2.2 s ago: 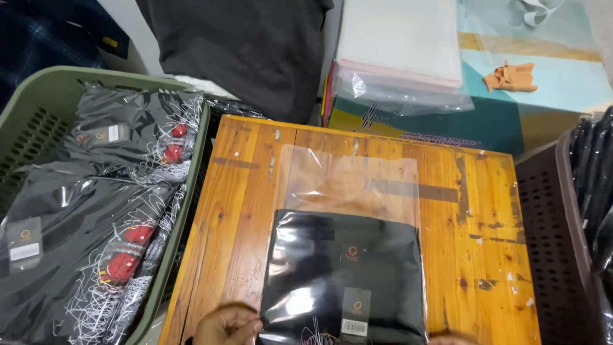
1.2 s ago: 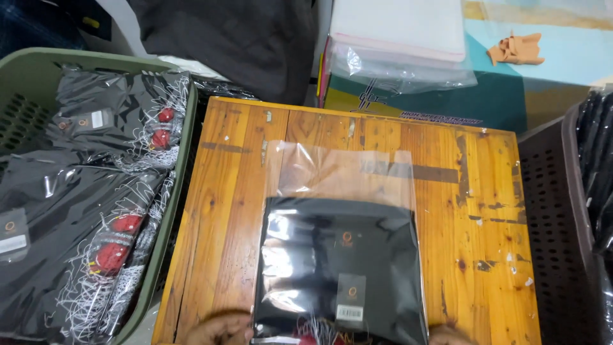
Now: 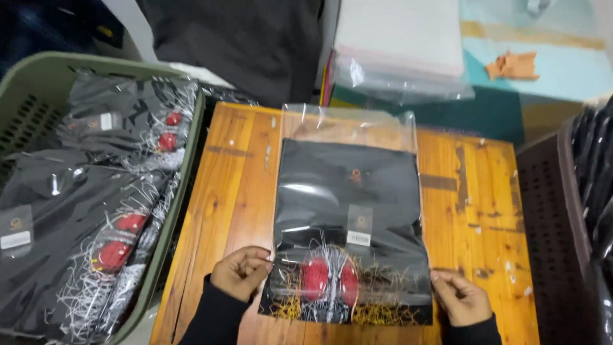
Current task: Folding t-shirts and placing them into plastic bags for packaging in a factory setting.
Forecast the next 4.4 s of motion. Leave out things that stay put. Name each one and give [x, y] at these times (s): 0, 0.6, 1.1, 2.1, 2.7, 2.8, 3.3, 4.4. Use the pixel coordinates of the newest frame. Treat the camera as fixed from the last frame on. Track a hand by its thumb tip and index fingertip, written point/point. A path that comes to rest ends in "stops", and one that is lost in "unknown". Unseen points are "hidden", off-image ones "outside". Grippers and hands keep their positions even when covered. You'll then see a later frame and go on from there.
folded black printed t-shirt: [349, 226] [349, 227] [349, 230] [348, 230] [353, 258] [351, 248] [353, 191] [360, 201]
clear plastic bag: [349, 201] [351, 201] [352, 203] [351, 210] [354, 232] [353, 224] [352, 172] [358, 185]
left hand: [260, 257]/[258, 257] [377, 304]/[378, 293] [412, 299]/[423, 272] [265, 197]/[264, 193] [278, 228]/[278, 231] [278, 214]/[271, 224] [337, 271]/[337, 256] [372, 283]/[358, 283]
right hand: [437, 274]/[435, 281] [427, 298]/[436, 282] [433, 298]/[437, 309] [431, 222]/[424, 227] [433, 254]/[427, 257] [432, 238]/[428, 240] [378, 291]/[381, 287] [369, 304]/[369, 277]

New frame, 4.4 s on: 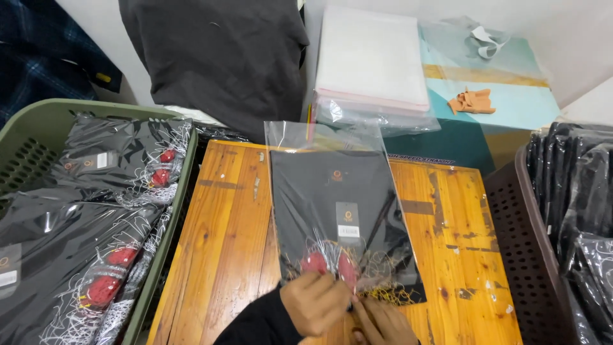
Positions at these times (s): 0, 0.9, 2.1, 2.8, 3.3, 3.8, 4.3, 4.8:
folded black printed t-shirt: [341, 224] [343, 276] [332, 258] [322, 241] [317, 241] [301, 251] stops
clear plastic bag: [338, 209] [336, 256] [330, 248] [322, 239] [317, 240] [301, 251] stops
left hand: [353, 299]/[341, 301] [289, 317]/[264, 283] [303, 314]/[303, 284] [301, 320]/[301, 289] [293, 318]/[294, 288] [240, 282]/[221, 239] [279, 296]/[256, 238] [290, 205]/[269, 169]
right hand: [357, 328]/[356, 300] [317, 311]/[323, 263] [302, 277]/[306, 244] [296, 279]/[294, 242] [304, 290]/[302, 251] unknown

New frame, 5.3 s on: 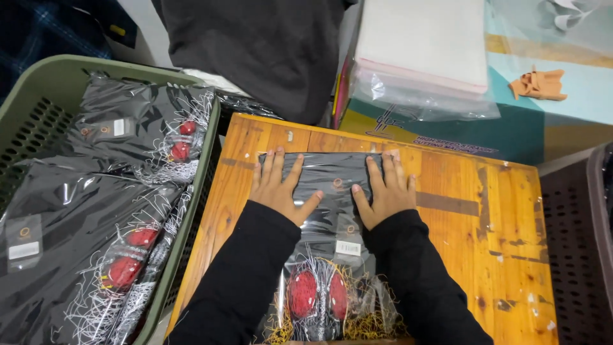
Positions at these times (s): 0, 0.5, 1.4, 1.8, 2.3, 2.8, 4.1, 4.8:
folded black printed t-shirt: [331, 241] [331, 241] [335, 242] [350, 252] [390, 245] [441, 252] [377, 236] [374, 236]
clear plastic bag: [331, 241] [331, 241] [335, 242] [350, 252] [390, 245] [441, 252] [377, 238] [374, 238]
left hand: [324, 198]/[301, 156] [328, 259]/[320, 214] [276, 247]/[258, 223] [357, 264]/[344, 219] [423, 250]/[426, 226] [391, 240]/[395, 205] [342, 162]/[339, 126] [334, 142]/[318, 126]
right hand: [355, 188]/[370, 157] [352, 266]/[359, 223] [338, 301]/[347, 259] [389, 280]/[381, 231] [469, 311]/[451, 282] [511, 324]/[496, 299] [399, 189]/[421, 155] [406, 188]/[423, 156]

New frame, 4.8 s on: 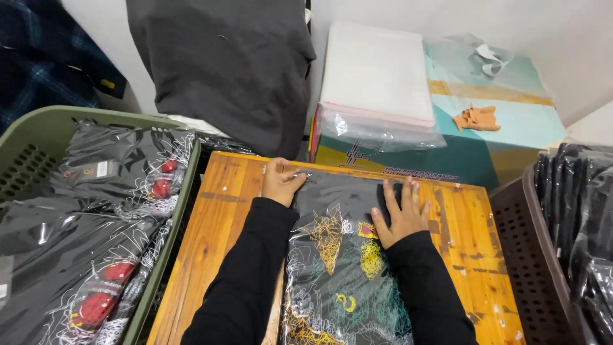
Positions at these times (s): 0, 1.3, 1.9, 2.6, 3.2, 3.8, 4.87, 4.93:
folded black printed t-shirt: [350, 261] [353, 259] [350, 227] [361, 220] stops
clear plastic bag: [350, 263] [353, 261] [350, 232] [362, 224] stops
left hand: [306, 174]/[291, 160] [300, 171]/[296, 165] [333, 271]/[330, 224] [346, 298]/[359, 268] [323, 339]/[342, 318] [319, 337]/[330, 328] [313, 337]/[323, 332] [313, 336]/[322, 334]
right hand: [372, 211]/[385, 182] [384, 229]/[395, 197] [373, 271]/[378, 233] outside/[333, 336] outside/[337, 335] [340, 343]/[339, 334] [380, 336]/[370, 344] [397, 335]/[388, 343]

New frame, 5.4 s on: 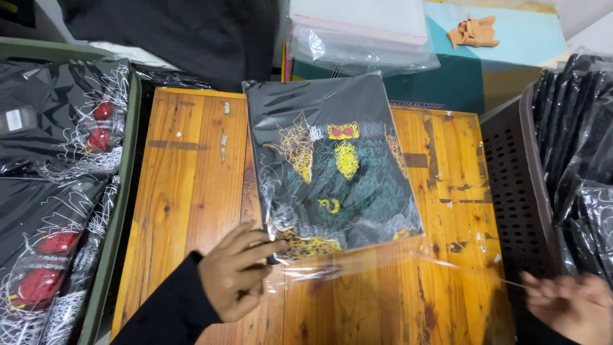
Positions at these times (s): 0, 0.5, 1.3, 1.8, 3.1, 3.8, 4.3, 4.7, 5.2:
folded black printed t-shirt: [331, 163] [325, 169] [326, 168] [327, 167] [320, 165] stops
clear plastic bag: [332, 169] [325, 174] [326, 173] [328, 173] [320, 170] [317, 168] [317, 164] stops
left hand: [257, 286]/[268, 281] [232, 264]/[240, 260] [244, 272]/[257, 266] [248, 289]/[258, 271] [235, 267]/[240, 263] [225, 257]/[229, 251] [228, 248]/[231, 245] [231, 241]/[231, 247] [234, 238]/[231, 241]
right hand: [560, 287]/[577, 283] [532, 274]/[510, 281] [420, 259]/[408, 256] [422, 256]/[420, 256] [412, 260]/[398, 258] [394, 270]/[392, 267] [401, 251]/[401, 255] [401, 247]/[400, 255] [401, 244]/[403, 250]

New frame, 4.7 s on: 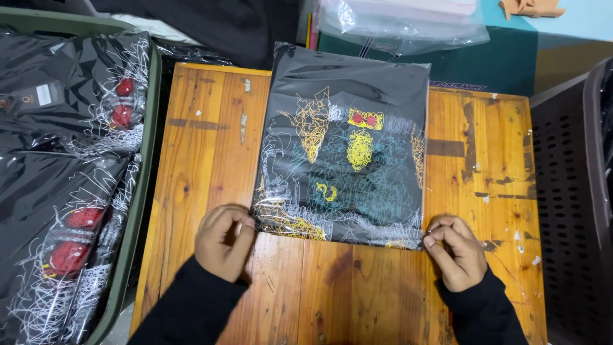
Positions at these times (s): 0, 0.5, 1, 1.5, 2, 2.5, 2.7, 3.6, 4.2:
folded black printed t-shirt: [345, 147] [345, 145] [345, 144] [345, 144] [345, 144] [345, 144] [349, 149] [375, 171] [343, 175]
clear plastic bag: [345, 147] [345, 145] [345, 144] [345, 144] [345, 144] [345, 144] [349, 149] [375, 171] [343, 175]
left hand: [252, 223]/[252, 228] [255, 219]/[251, 223] [247, 216]/[242, 204] [326, 202]/[322, 161] [302, 194]/[282, 150] [284, 187]/[248, 147] [276, 185]/[236, 143] [274, 129]/[264, 98] [272, 133]/[248, 94]
right hand: [429, 239]/[427, 247] [429, 235]/[431, 242] [428, 236]/[440, 247] [336, 201]/[340, 162] [384, 202]/[394, 165] [407, 198]/[436, 163] [362, 228]/[381, 195] [464, 191]/[465, 168] [426, 143]/[455, 123]

